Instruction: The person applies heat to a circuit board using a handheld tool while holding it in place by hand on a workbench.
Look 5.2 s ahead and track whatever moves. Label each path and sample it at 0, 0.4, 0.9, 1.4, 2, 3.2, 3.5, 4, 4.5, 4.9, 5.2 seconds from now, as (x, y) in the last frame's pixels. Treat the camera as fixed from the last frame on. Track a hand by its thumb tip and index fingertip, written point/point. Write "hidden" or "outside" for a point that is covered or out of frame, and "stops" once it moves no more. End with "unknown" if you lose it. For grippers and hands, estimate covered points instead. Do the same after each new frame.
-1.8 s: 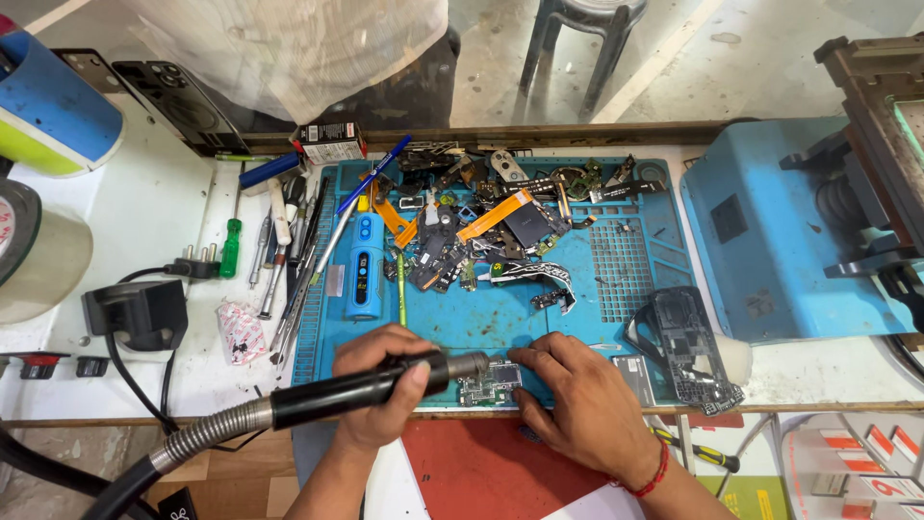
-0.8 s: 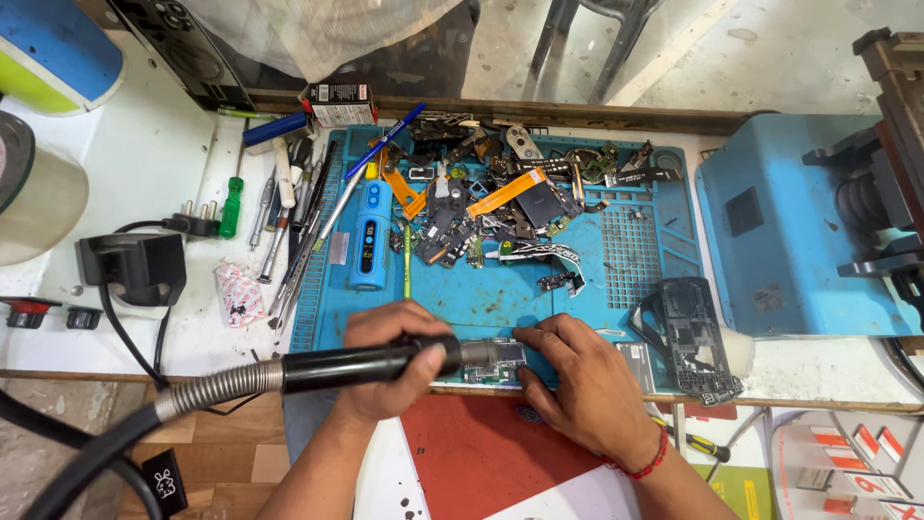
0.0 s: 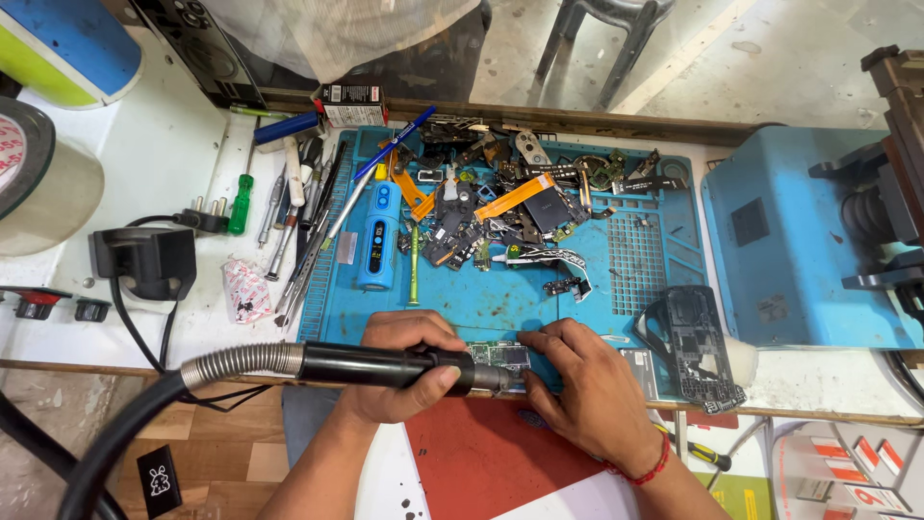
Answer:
black hot air gun with hose: (397, 368) (401, 364) (388, 363) (395, 368) (384, 363) (388, 365) (387, 369) (385, 361) (369, 357) (385, 364) (386, 357)
left hand: (452, 364)/(451, 346) (456, 363)/(454, 341) (449, 352)/(446, 336) (454, 358)/(448, 343) (442, 355)/(442, 340) (449, 358)/(443, 343) (445, 364)/(443, 343) (443, 356)/(442, 339) (426, 346)/(428, 327) (450, 356)/(443, 338) (450, 355)/(446, 338)

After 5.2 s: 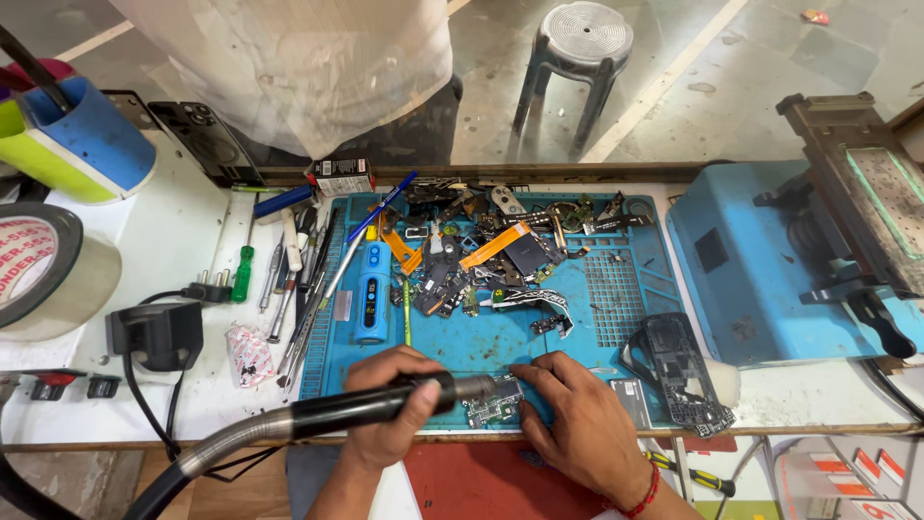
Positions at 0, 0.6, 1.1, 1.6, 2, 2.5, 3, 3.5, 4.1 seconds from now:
black hot air gun with hose: (384, 404) (393, 419) (389, 410) (385, 405) (393, 420) (393, 421) (383, 415) (384, 411) (390, 412)

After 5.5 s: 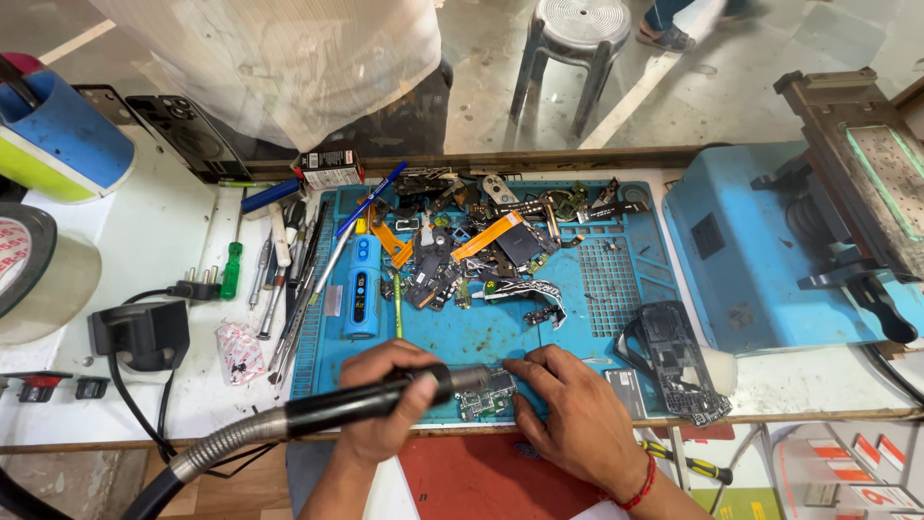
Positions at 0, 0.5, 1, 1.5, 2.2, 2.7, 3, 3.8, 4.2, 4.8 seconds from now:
black hot air gun with hose: (378, 399) (387, 401) (388, 407) (386, 407) (375, 395) (365, 402) (360, 397) (386, 414) (379, 397) (385, 406)
small green circuit board: (487, 396) (487, 394) (488, 395) (486, 394) (485, 394) (485, 398) (485, 395) (482, 378) stops
left hand: (434, 387)/(432, 372) (440, 386)/(435, 369) (438, 390)/(438, 375) (433, 386)/(434, 371) (432, 383)/(431, 370) (419, 384)/(425, 369) (409, 380)/(418, 365) (434, 385)/(431, 369) stops

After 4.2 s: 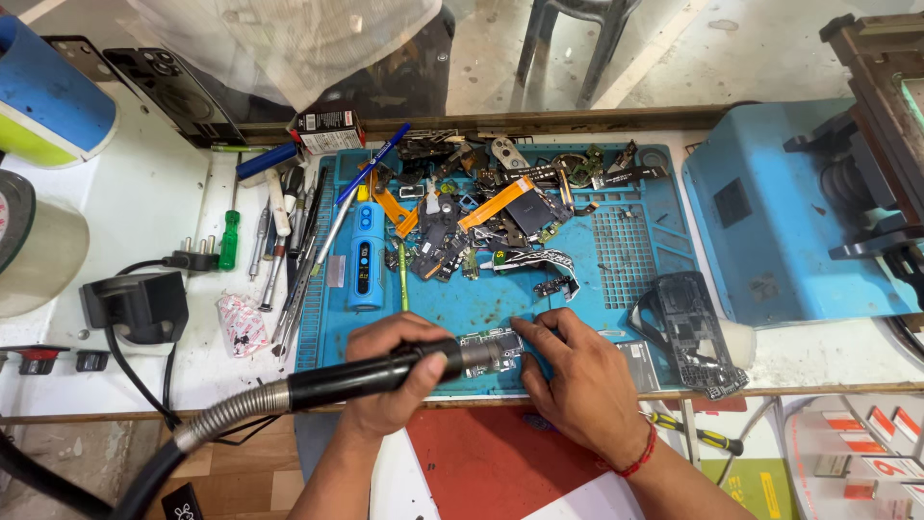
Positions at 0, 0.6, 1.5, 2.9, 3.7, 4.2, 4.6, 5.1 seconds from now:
black hot air gun with hose: (384, 373) (390, 382) (398, 387) (393, 379) (377, 362) (388, 372) (396, 363) (362, 367)
left hand: (444, 356)/(441, 340) (444, 356)/(439, 340) (445, 361)/(441, 344) (441, 351)/(436, 336) (442, 352)/(439, 338) (448, 358)/(441, 342) (447, 351)/(443, 337) (417, 353)/(423, 338)
right hand: (527, 360)/(516, 320) (526, 360)/(515, 320) (527, 361)/(516, 321) (529, 362)/(519, 323) (529, 362)/(519, 322) (530, 362)/(519, 323) (530, 362)/(519, 324) (601, 464)/(595, 415)

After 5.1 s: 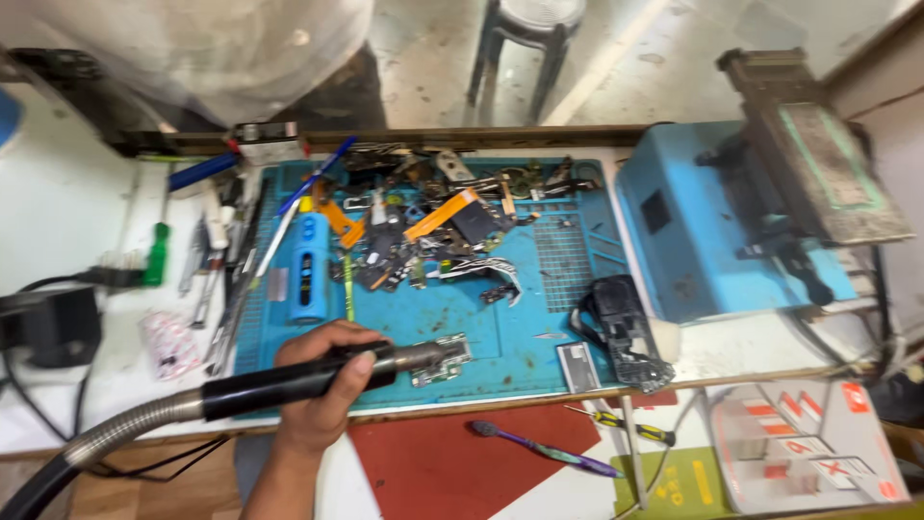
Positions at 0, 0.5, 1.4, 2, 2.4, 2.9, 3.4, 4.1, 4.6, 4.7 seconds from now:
black hot air gun with hose: (318, 377) (326, 381) (327, 386) (321, 384) (335, 391) (334, 387) (326, 379) (324, 382) (323, 384) (341, 395)
left hand: (373, 361)/(380, 346) (385, 361)/(384, 346) stops
right hand: (553, 460)/(546, 414) (527, 469)/(520, 421) (479, 372)/(468, 328) stops

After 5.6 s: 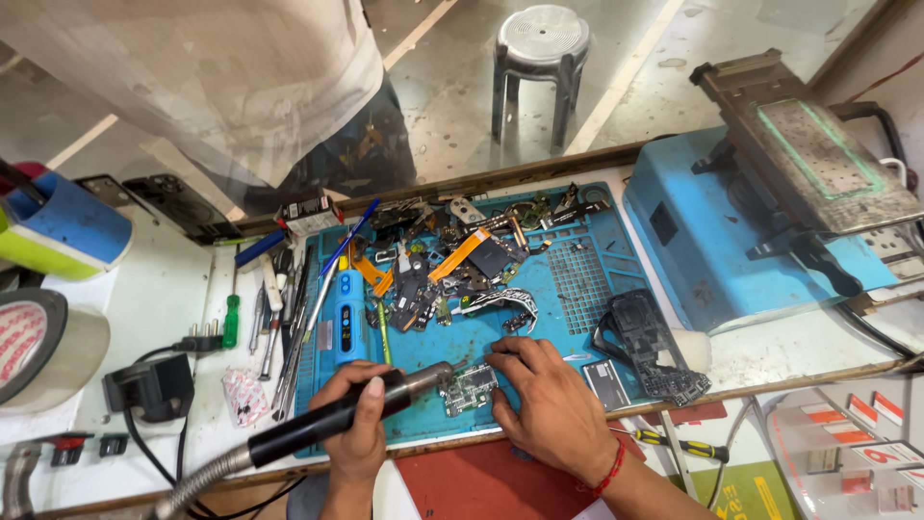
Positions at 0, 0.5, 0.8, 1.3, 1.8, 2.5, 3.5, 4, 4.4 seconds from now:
black hot air gun with hose: (341, 415) (341, 416) (359, 424) (364, 427) (376, 421) (364, 425) (371, 422) (362, 419) (367, 426)
left hand: (385, 390)/(394, 381) (400, 391)/(403, 379) (410, 398)/(405, 384) (412, 401)/(410, 386) (416, 394)/(415, 384) (415, 400)/(412, 383) (417, 394)/(413, 375) stops

